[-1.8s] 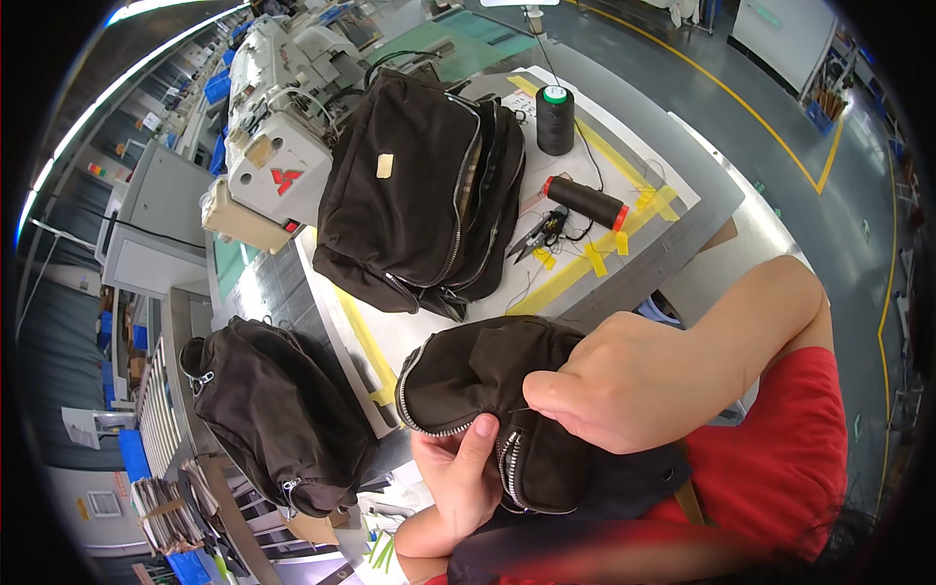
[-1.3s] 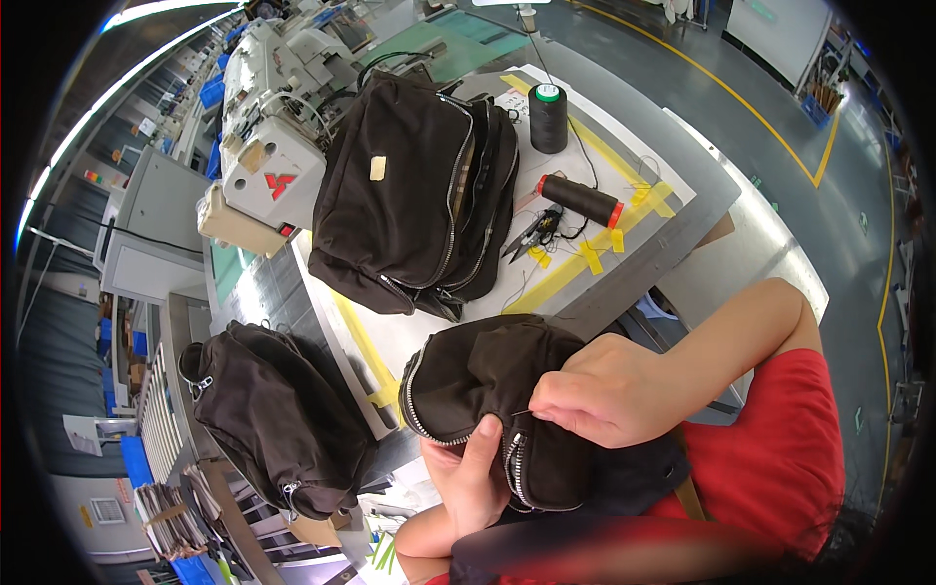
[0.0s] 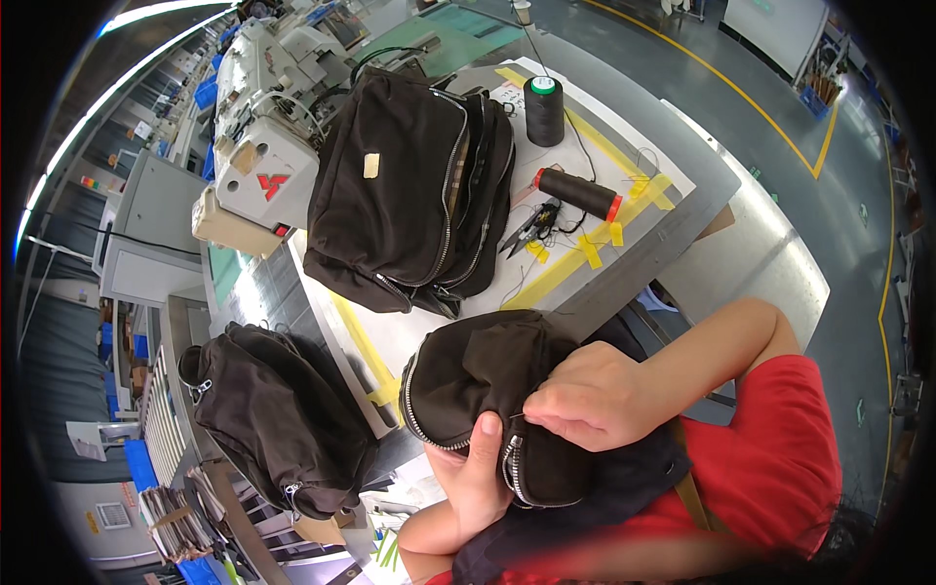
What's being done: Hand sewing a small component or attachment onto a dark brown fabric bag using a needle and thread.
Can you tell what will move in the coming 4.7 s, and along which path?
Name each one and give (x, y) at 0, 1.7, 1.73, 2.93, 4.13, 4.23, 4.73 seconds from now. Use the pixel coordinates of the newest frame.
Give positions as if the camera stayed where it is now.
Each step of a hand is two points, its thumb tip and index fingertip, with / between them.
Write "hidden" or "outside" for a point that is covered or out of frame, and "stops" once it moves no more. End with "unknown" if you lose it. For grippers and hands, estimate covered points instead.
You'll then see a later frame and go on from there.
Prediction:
dark brown zippered fabric bag: (500, 395) (492, 393) (492, 394) (481, 392) (497, 394) stops
sewing needle: (518, 415) (511, 412) (512, 411) (489, 387) (506, 394) stops
left hand: (491, 417)/(463, 367) (473, 413)/(452, 364) (468, 413)/(454, 364) (445, 385)/(450, 356) (488, 415)/(465, 354) (490, 412)/(463, 350) (483, 410)/(453, 349)
right hand: (536, 421)/(538, 416) (549, 412)/(530, 401) (554, 411)/(533, 402) (556, 380)/(520, 365) (529, 378)/(515, 376) (540, 379)/(516, 380) (567, 374)/(561, 370)

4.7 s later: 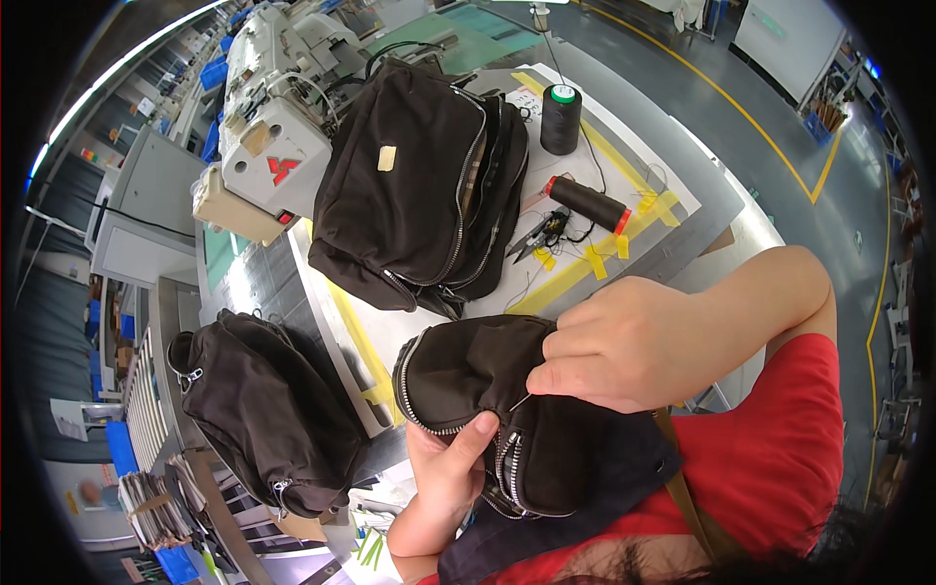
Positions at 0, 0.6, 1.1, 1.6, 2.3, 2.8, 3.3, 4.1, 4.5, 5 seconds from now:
sewing needle: (521, 401) (523, 406) (533, 413) (535, 421) (526, 412) (527, 414) (531, 405) stops
left hand: (492, 414)/(460, 351) (498, 419)/(460, 355) (507, 427)/(461, 370) (504, 423)/(486, 368) (499, 421)/(474, 367) (496, 422)/(473, 370) (485, 409)/(456, 356) (481, 404)/(471, 362) (483, 406)/(473, 369) (499, 407)/(474, 360)
right hand: (577, 382)/(573, 377) (578, 390)/(576, 384) (558, 412)/(568, 408) (558, 419)/(561, 418) (548, 417)/(551, 402) (555, 421)/(557, 404) (585, 395)/(570, 386) (577, 389)/(547, 383) (581, 393)/(548, 381) (575, 373)/(551, 376)

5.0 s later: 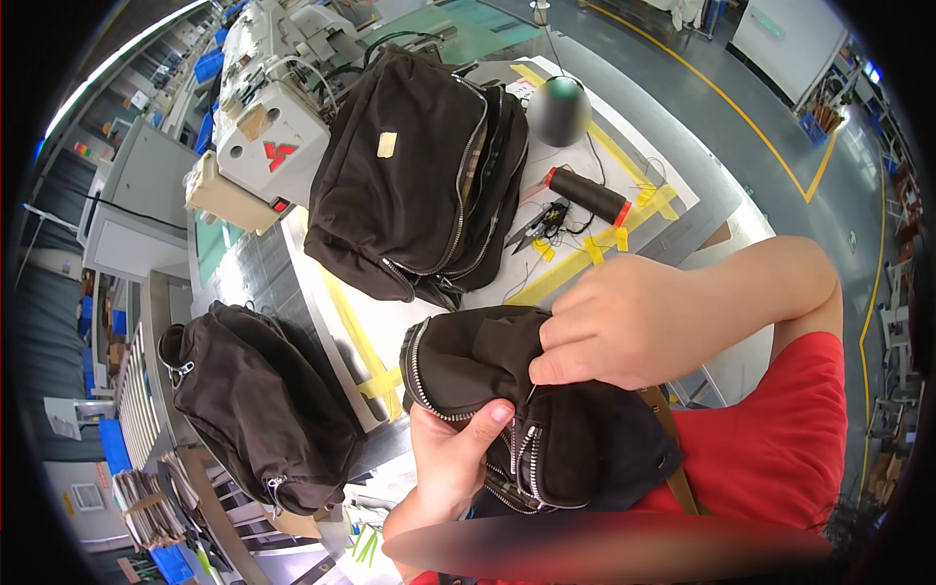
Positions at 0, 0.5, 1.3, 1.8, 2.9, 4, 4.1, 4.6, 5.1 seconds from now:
dark brown zippered fabric bag: (509, 388) (516, 393) (527, 405) (534, 406) (530, 404) stops
sewing needle: (532, 392) (542, 397) (561, 413) (566, 414) (562, 413) (563, 403) (561, 413) (558, 404) hidden
left hand: (502, 400)/(474, 353) (520, 421)/(491, 361) (549, 447)/(538, 416) (553, 443)/(551, 414) (550, 436)/(552, 416) (549, 432)/(549, 410) (547, 432)/(547, 407) (546, 422)/(543, 400) (549, 421)/(543, 403)
right hand: (579, 365)/(555, 368) (571, 367)/(553, 376) (582, 392)/(570, 394) (583, 392)/(572, 396) (581, 397)/(571, 401) (576, 394)/(572, 386) (574, 400)/(570, 394) (566, 393)/(571, 383) (576, 405)/(574, 390)

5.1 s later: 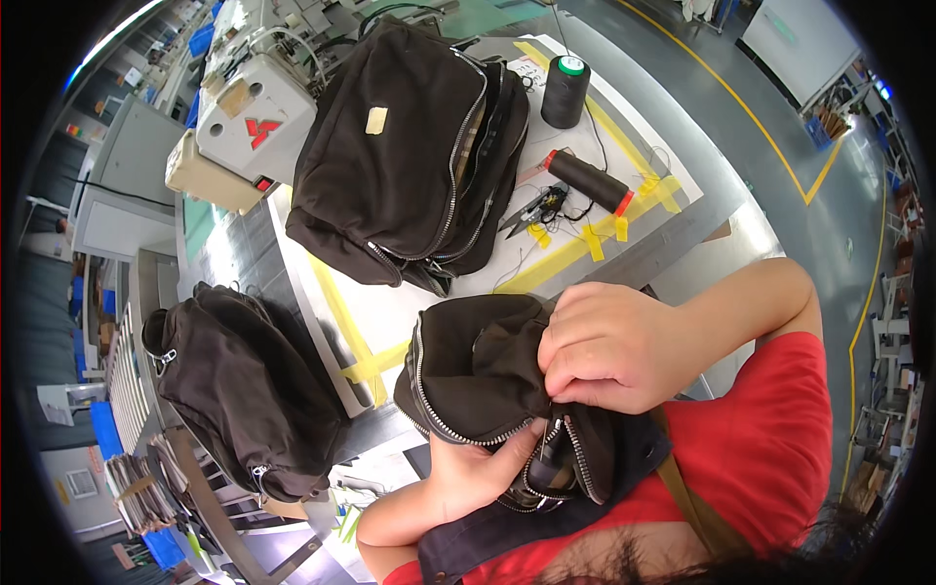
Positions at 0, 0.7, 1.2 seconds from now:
left hand: (538, 418)/(533, 399) (524, 415)/(506, 381) (490, 438)/(481, 371)

